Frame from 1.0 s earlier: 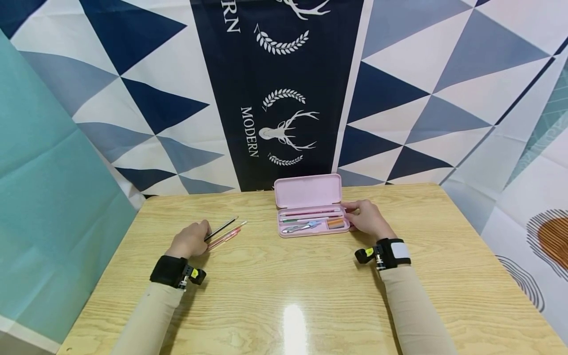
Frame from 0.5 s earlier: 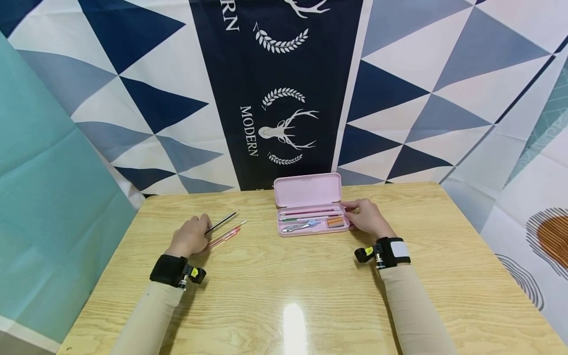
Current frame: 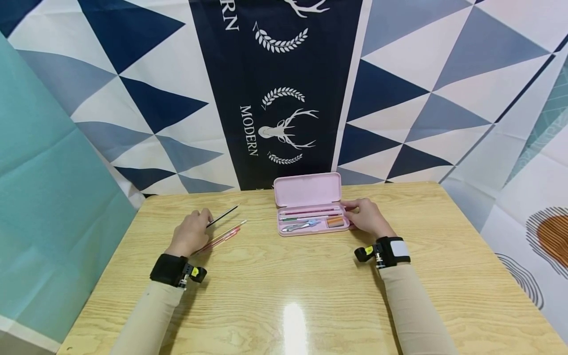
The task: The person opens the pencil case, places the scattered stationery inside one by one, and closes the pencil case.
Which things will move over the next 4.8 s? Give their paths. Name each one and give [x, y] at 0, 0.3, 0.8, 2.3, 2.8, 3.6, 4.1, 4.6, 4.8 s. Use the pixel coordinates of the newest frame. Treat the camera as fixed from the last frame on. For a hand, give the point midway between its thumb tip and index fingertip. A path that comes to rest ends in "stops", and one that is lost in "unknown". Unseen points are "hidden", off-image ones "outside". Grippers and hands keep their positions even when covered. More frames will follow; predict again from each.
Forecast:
black pencil: [216, 221] [217, 217] [220, 211] [239, 211] [252, 208] [268, 209] [277, 210] [283, 209] [288, 209]
left hand: [217, 228] [218, 224] [217, 219] [240, 217] [255, 215] [269, 213] [277, 214] [283, 213] [286, 212]

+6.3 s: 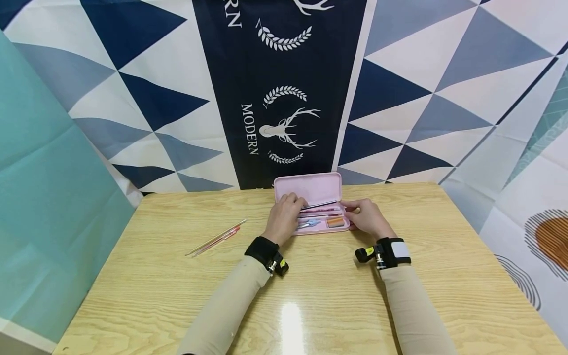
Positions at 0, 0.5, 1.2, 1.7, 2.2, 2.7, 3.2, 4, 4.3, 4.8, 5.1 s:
left hand: [310, 211] [313, 214] [312, 214] [311, 214] [314, 213] [312, 213] [303, 216] [277, 217] [264, 215] [240, 213] [231, 219]

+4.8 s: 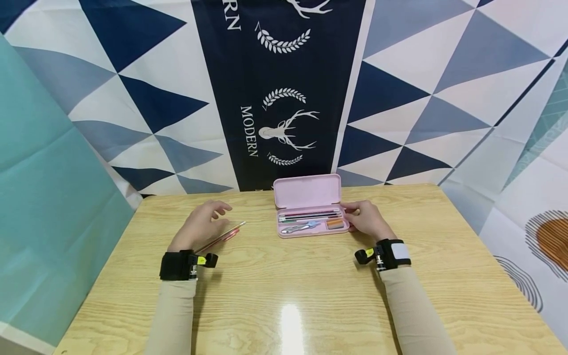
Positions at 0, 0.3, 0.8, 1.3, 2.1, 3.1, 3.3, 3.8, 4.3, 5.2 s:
yellow pencil: [217, 239] [217, 239] [217, 239] [217, 237] [217, 237] [219, 222] [220, 220] [221, 208] [225, 207] [243, 208]
left hand: [239, 215] [230, 221] [219, 242] [219, 247] [217, 247] [219, 229] [219, 226] [219, 217] [223, 214] [241, 214]

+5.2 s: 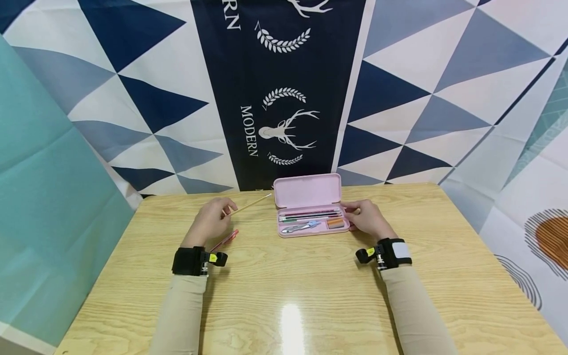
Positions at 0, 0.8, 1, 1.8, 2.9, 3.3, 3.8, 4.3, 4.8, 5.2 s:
yellow pencil: [244, 208] [264, 204] [273, 205] [288, 209] [309, 206] [311, 211] [311, 215] stops
left hand: [241, 214] [261, 207] [267, 209] [286, 211] [306, 209] [310, 215] [310, 217] [309, 216] [313, 211] [306, 214]

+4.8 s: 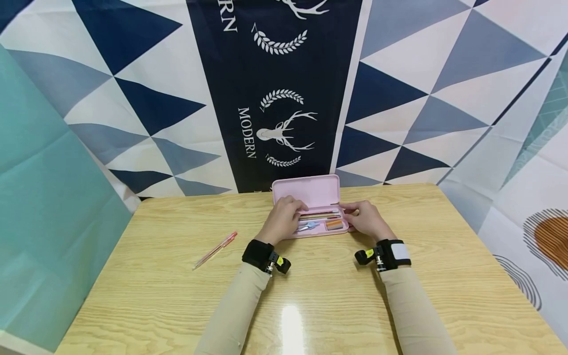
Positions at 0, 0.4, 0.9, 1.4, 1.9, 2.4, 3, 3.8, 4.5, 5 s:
red-capped pen: [215, 250] [215, 250] [215, 250] [215, 250] [215, 250] [215, 250] [215, 250] [215, 248] [217, 241] [219, 229]
left hand: [312, 212] [304, 216] [287, 221] [273, 228] [255, 223] [235, 228] [225, 250] [222, 252] [223, 243] [224, 233]

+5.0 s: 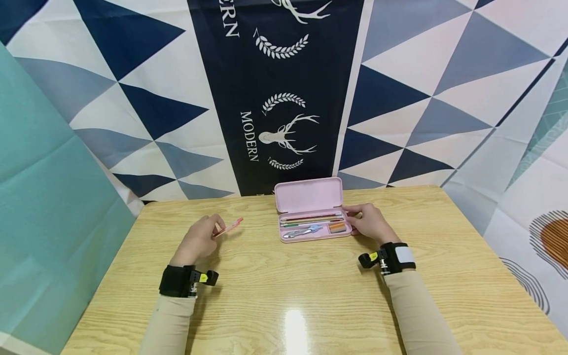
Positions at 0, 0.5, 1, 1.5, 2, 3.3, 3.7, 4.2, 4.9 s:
red-capped pen: [222, 233] [223, 224] [227, 223] [233, 223] [243, 220] [276, 211] [289, 211] [300, 209] [312, 214]
left hand: [227, 236] [228, 228] [232, 226] [241, 227] [250, 223] [282, 215] [294, 215] [305, 213] [317, 216]

